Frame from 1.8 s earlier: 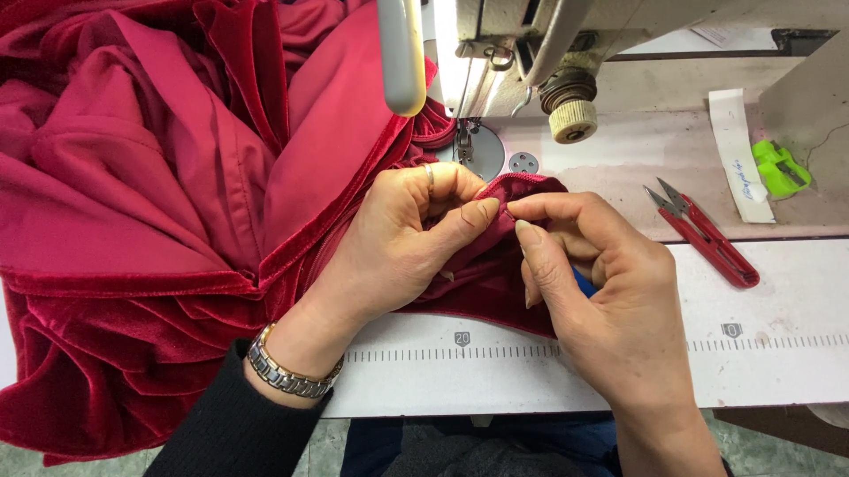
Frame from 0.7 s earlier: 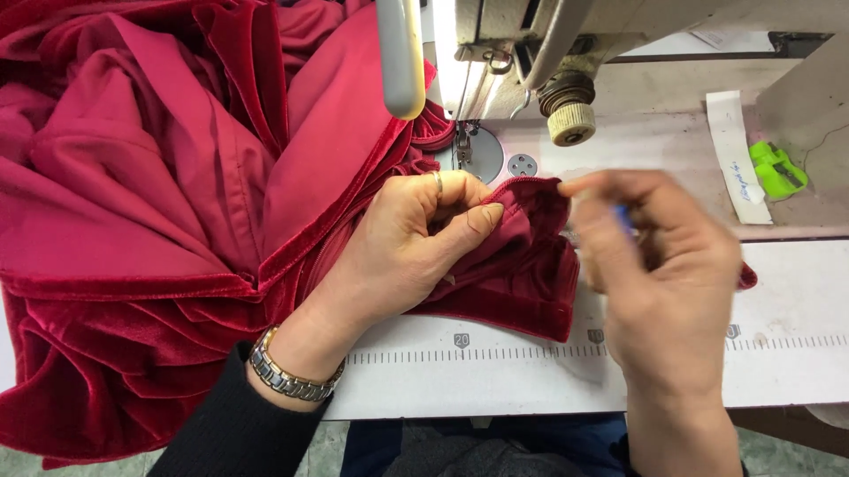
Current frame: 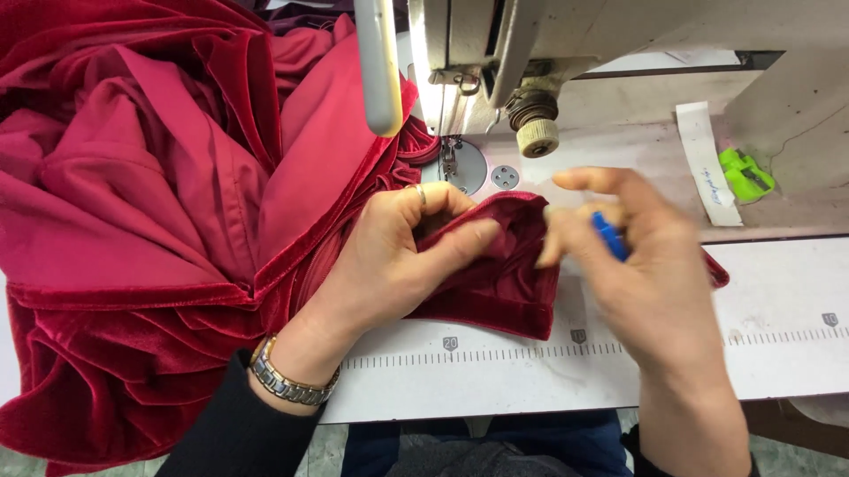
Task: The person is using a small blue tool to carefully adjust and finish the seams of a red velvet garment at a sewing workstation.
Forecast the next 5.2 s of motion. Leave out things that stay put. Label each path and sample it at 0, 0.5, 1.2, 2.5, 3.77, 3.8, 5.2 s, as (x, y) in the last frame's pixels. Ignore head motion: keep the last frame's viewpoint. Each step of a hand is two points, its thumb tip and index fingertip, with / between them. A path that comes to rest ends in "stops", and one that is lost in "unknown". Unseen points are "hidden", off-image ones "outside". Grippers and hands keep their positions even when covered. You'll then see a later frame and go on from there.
blue seam ripper: (608, 235) (589, 231) (542, 282) (537, 288) (546, 291) (546, 291) hidden
left hand: (493, 228)/(484, 242) (451, 218)/(453, 232) (448, 215)/(447, 237) (455, 223)/(446, 245) (451, 225)/(447, 246) (452, 224)/(447, 246) (428, 218)/(439, 242)
right hand: (550, 216)/(551, 187) (551, 208)/(548, 170) (489, 245)/(479, 200) (484, 248)/(476, 206) (494, 257)/(483, 221) (493, 257)/(481, 221) (541, 227)/(520, 206)

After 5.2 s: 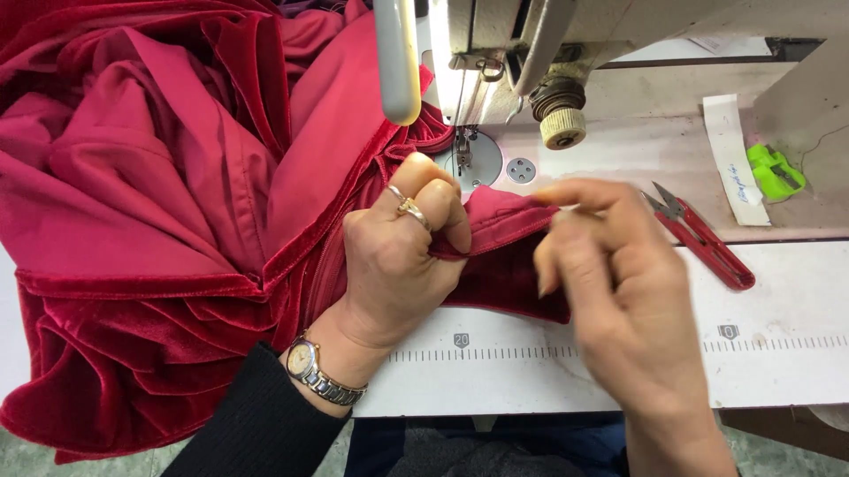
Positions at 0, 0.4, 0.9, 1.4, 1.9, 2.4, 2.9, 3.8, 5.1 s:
left hand: (441, 210)/(452, 236) (489, 208)/(461, 227) (478, 210)/(457, 234) (481, 211)/(457, 234) (487, 206)/(457, 229) (491, 211)/(454, 232) (490, 218)/(469, 210) (490, 219)/(465, 216) (492, 220)/(482, 231)
right hand: (561, 222)/(538, 199) (520, 242)/(506, 206) (526, 239)/(505, 212) (515, 242)/(499, 214) (514, 238)/(498, 210) (512, 238)/(499, 212) (517, 236)/(496, 209) (510, 234)/(497, 208) (520, 220)/(496, 204)

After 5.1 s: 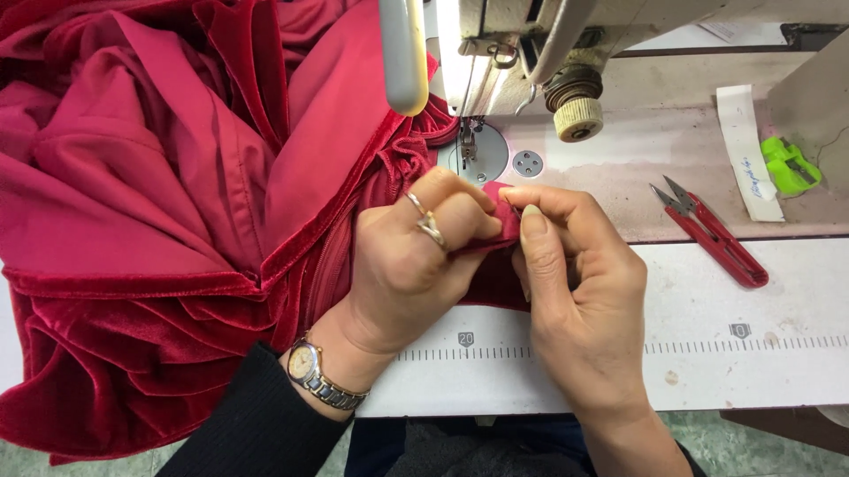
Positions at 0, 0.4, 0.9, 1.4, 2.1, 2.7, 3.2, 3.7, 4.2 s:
blue seam ripper: hidden hidden (573, 252) (686, 209) (552, 230) (599, 243) (604, 239) (592, 229) (597, 242)
left hand: (499, 218)/(489, 229) (498, 225)/(504, 238) (465, 208)/(469, 239) (449, 212)/(467, 242) (477, 199)/(459, 242) (451, 208)/(457, 235) (448, 208)/(458, 237) (429, 219)/(448, 235) (524, 221)/(488, 216)
right hand: (529, 218)/(503, 201) (555, 195)/(522, 213) (498, 259)/(498, 187) (617, 172)/(628, 189) (516, 208)/(520, 211) (513, 241)/(519, 207) (534, 225)/(548, 241) (557, 214)/(567, 222) (545, 222)/(538, 206)

